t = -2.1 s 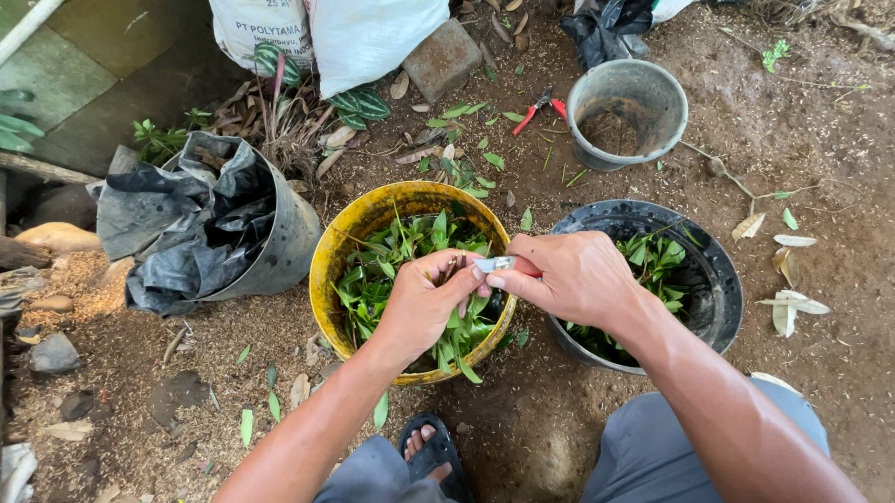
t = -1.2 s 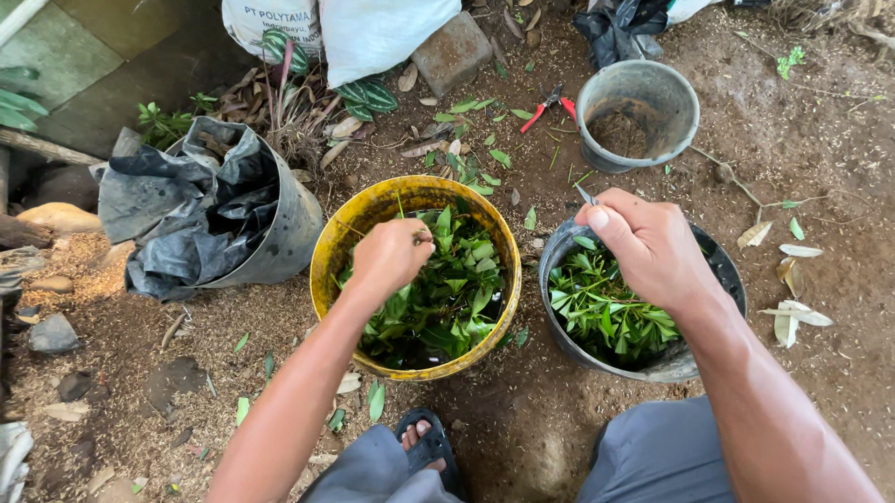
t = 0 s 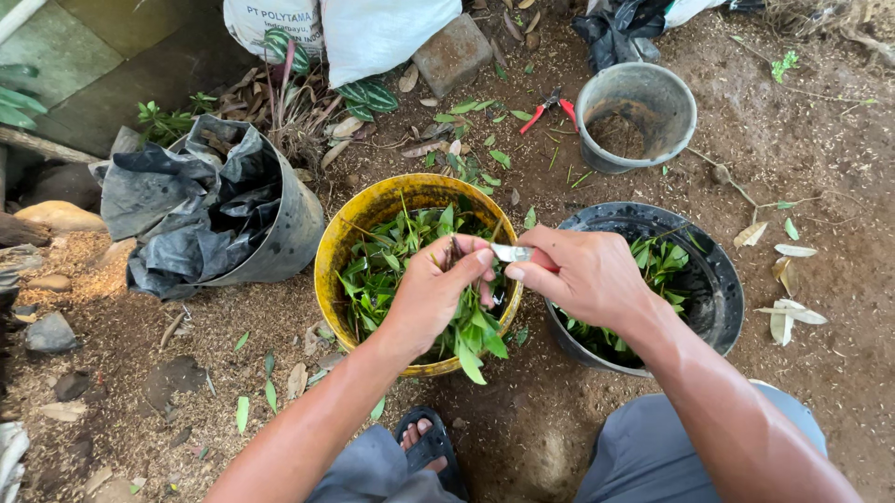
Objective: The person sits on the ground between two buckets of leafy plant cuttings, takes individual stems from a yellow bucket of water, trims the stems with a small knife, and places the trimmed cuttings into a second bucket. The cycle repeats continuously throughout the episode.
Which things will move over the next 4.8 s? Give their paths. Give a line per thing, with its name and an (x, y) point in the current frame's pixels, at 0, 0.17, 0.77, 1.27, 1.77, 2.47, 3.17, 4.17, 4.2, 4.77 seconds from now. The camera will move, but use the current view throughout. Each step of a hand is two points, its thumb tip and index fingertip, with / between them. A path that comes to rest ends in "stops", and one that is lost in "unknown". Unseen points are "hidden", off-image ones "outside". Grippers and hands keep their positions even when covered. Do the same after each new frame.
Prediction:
small red-handled knife: (523, 254) (518, 260) (619, 175) (587, 202) (545, 234) (531, 230) (519, 245) (547, 270) (534, 262) (531, 250)
leafy plant cutting: hidden hidden hidden hidden (446, 246) (517, 314) (500, 318) (461, 195) (462, 196) (481, 189)
bunch of brown stem offcuts: (447, 257) (450, 265) (394, 219) (429, 198) (385, 219) (451, 243) (444, 240) (358, 214) (358, 214) (377, 222)
left hand: (485, 252)/(493, 255) (491, 261)/(500, 270) (430, 226)/(427, 220) (443, 201)/(442, 193) (418, 206)/(420, 196) (476, 238)/(473, 232) (470, 233)/(466, 228) (388, 188)/(392, 189) (386, 188)/(391, 188) (401, 195)/(406, 195)
right hand: (513, 270)/(524, 252) (506, 276)/(528, 264) (621, 188)/(604, 196) (591, 211)/(583, 212) (511, 261)/(520, 223) (513, 237)/(523, 235) (492, 275)/(496, 272) (543, 248)/(522, 204) (537, 253)/(519, 207) (543, 215)/(538, 183)

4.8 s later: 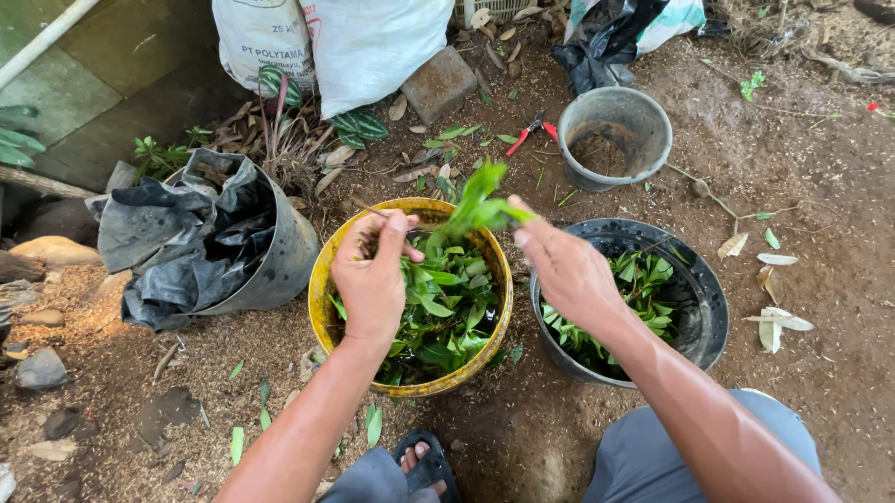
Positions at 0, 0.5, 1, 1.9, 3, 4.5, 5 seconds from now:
small red-handled knife: (519, 266) (517, 256) (529, 210) hidden (490, 267) (715, 151) (591, 201)
leafy plant cutting: (468, 210) (453, 213) (431, 205) (424, 223) (458, 347) hidden hidden
bunch of brown stem offcuts: (369, 245) (370, 242) (334, 240) (324, 244) (434, 285) hidden hidden
left hand: (391, 218)/(397, 218) (403, 221)/(401, 221) (363, 214)/(366, 214) (352, 217)/(360, 220) (467, 275)/(482, 287) (458, 208)/(450, 215) (404, 234)/(388, 253)
right hand: (529, 232)/(523, 202) (513, 241)/(516, 194) (528, 212)/(544, 179) (539, 215)/(536, 182) (485, 282)/(515, 272) (733, 154)/(678, 188) (602, 204)/(585, 234)

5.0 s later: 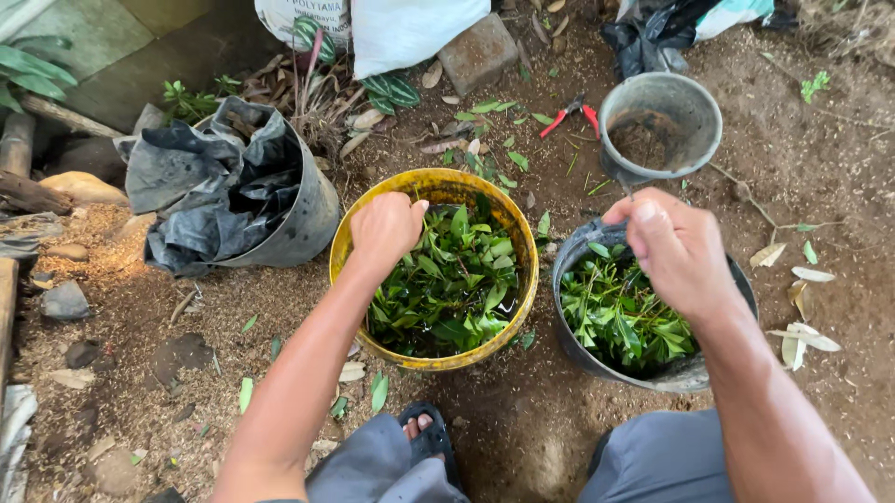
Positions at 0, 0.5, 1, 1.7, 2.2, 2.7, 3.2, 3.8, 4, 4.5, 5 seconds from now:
small red-handled knife: (629, 196) (576, 221) (533, 247) (619, 180) (604, 201) (534, 240) (518, 259) (593, 203) (585, 211) (580, 215) (504, 269)
leafy plant cutting: hidden (431, 225) (468, 276) hidden hidden hidden hidden hidden hidden hidden hidden
leafy plant cutting: hidden hidden hidden hidden (435, 267) (463, 291) (473, 319) hidden hidden hidden hidden
leafy plant cutting: hidden hidden hidden hidden hidden hidden hidden hidden hidden (452, 234) (455, 258)
left hand: (425, 209)/(407, 226) (432, 196)/(427, 196) (463, 231)/(478, 225) (456, 244)/(463, 243) (425, 249)/(428, 238) (458, 233)/(470, 229) (492, 261)/(505, 269) (439, 255)/(437, 245) (461, 259)/(469, 255) (444, 238)/(439, 233) (443, 234)/(440, 232)
right hand: (641, 200)/(616, 230) (587, 228)/(571, 247) (527, 263)/(539, 250) (615, 196)/(611, 199) (609, 214)/(609, 213) (536, 251)/(549, 251) (514, 274)/(538, 270) (603, 216)/(600, 220) (588, 220)/(595, 225) (584, 224)/(589, 230) (481, 297)/(497, 278)

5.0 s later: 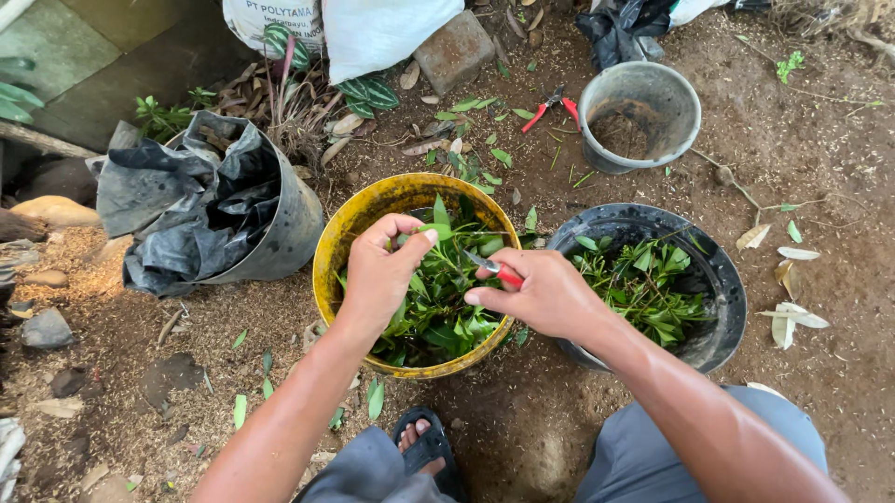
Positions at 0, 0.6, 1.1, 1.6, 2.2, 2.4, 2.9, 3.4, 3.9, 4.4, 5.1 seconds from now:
small red-handled knife: (495, 268) (514, 260) (506, 264) (581, 182) (569, 203) (567, 206) (518, 243) (497, 268) (587, 187) (566, 206) (532, 246)
leafy plant cutting: (445, 260) (464, 302) (461, 317) hidden hidden hidden hidden hidden hidden hidden hidden
leafy plant cutting: hidden hidden hidden hidden hidden (472, 268) (452, 267) (463, 313) hidden hidden hidden
left hand: (431, 237)/(428, 235) (479, 290)/(481, 276) (477, 270)/(489, 276) (458, 273)/(466, 276) (474, 268)/(476, 267) (463, 271)/(459, 266) (438, 258)/(439, 247) (464, 267)/(475, 270) (425, 242)/(430, 248) (452, 253)/(446, 246) (431, 242)/(430, 251)
right hand: (473, 298)/(488, 277) (494, 274)/(501, 277) (493, 282)/(510, 263) (577, 198)/(579, 209) (573, 216)/(579, 223) (570, 218)/(576, 225) (520, 254)/(535, 259) (486, 282)/(515, 278) (586, 197)/(573, 211) (567, 218)/(570, 227) (502, 264)/(508, 258)

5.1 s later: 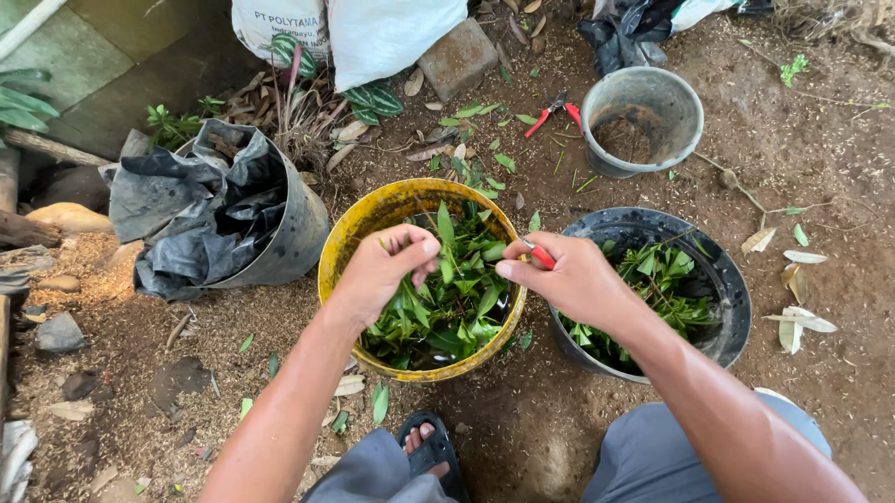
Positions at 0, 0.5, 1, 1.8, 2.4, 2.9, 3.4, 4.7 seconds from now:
small red-handled knife: (534, 250) (535, 244) (522, 263) (610, 218) (699, 172) (632, 195) (528, 255) (582, 207)
leafy plant cutting: (420, 291) (456, 297) (474, 311) (475, 336) hidden hidden hidden hidden
leafy plant cutting: hidden hidden hidden hidden hidden (466, 263) (474, 298) hidden
left hand: (434, 246)/(433, 255) (449, 246)/(453, 238) (469, 253)/(477, 252) (494, 272)/(502, 273) (484, 258)/(488, 253) (468, 241)/(467, 237) (463, 251)/(477, 242) (462, 246)/(457, 242)
right hand: (504, 267)/(510, 262) (499, 270)/(500, 274) (500, 282)/(508, 273) (633, 185)/(611, 196) (710, 180)/(655, 194) (634, 205)/(605, 216) (523, 269)/(535, 258) (584, 215)/(593, 217)

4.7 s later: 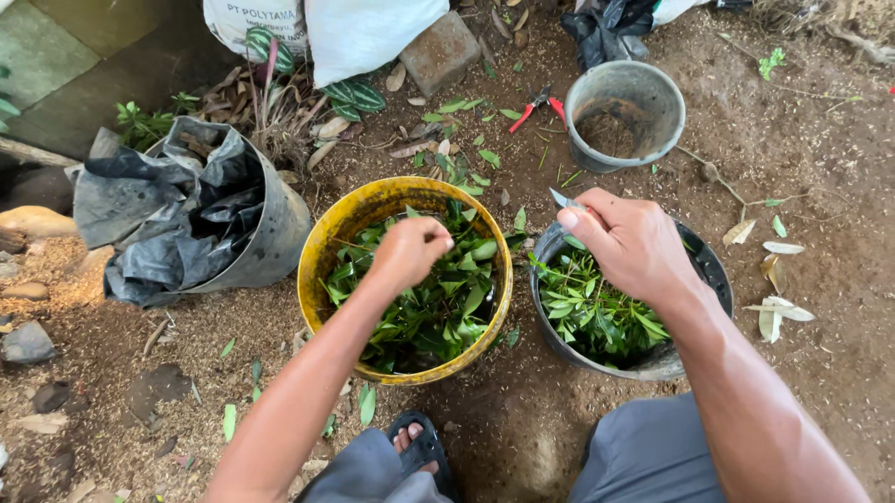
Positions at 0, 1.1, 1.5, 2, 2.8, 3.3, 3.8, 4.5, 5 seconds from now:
small red-handled knife: (566, 204) (523, 242) (509, 265) (507, 268) (596, 171) (576, 193) (536, 217) (508, 255) (635, 144)
leafy plant cutting: hidden (463, 297) (467, 313) (466, 320) hidden hidden hidden hidden hidden
leafy plant cutting: hidden hidden hidden hidden hidden hidden (457, 259) (454, 325) hidden
left hand: (448, 244)/(443, 240) (469, 259)/(480, 257) (475, 268)/(499, 261) (486, 281)/(499, 280) (424, 242)/(427, 249) (470, 230)/(462, 227) (450, 228)/(444, 231) (480, 258)/(493, 262) (431, 246)/(435, 247)
right hand: (568, 212)/(578, 214) (520, 257)/(538, 255) (497, 282)/(521, 269) (492, 288)/(529, 276) (606, 184)/(603, 189) (580, 204)/(587, 214) (541, 229)/(555, 234) (499, 271)/(530, 264) (628, 161)/(611, 183)

